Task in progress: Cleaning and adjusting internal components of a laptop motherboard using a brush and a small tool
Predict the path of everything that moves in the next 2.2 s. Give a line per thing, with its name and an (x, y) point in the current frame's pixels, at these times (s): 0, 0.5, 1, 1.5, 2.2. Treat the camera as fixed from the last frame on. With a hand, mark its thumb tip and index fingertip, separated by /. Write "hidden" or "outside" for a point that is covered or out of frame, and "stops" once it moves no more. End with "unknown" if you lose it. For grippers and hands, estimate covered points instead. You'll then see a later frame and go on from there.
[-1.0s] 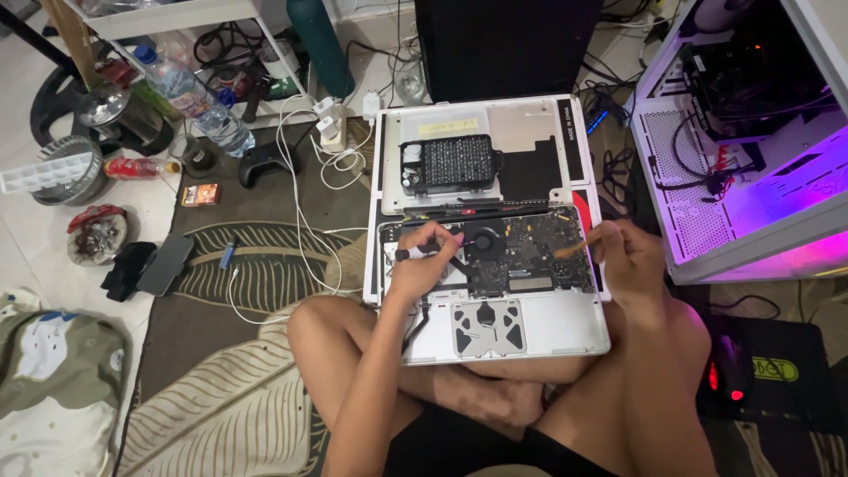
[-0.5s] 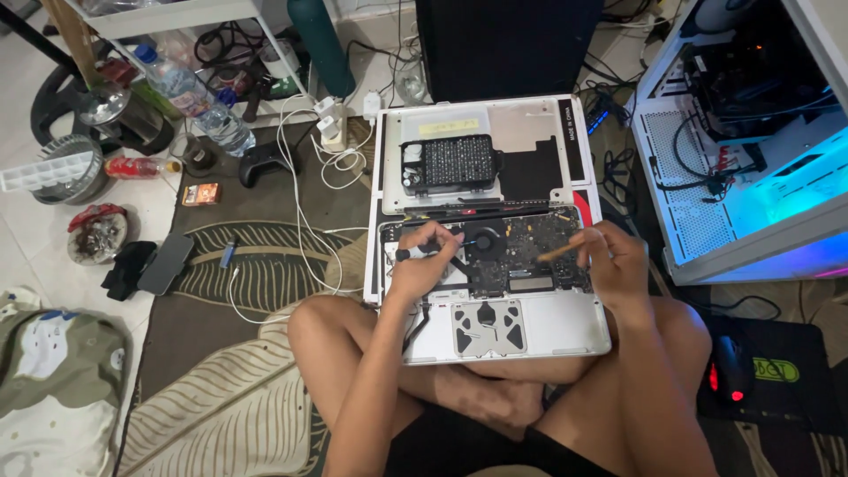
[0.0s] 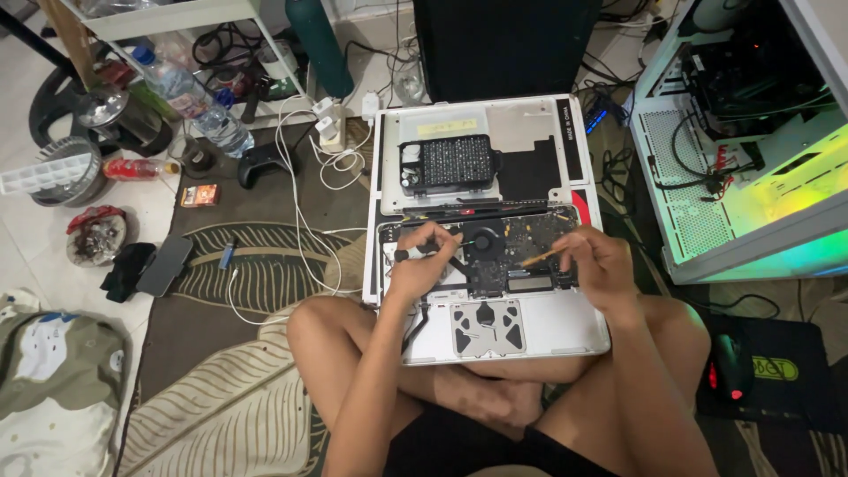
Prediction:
small wooden-handled brush: (546, 256) (533, 246) (528, 245) (522, 248) (540, 237)
right hand: (568, 234)/(550, 244) (552, 240)/(537, 244) (550, 240)/(533, 246) (547, 242)/(529, 249) (567, 239)/(550, 241)

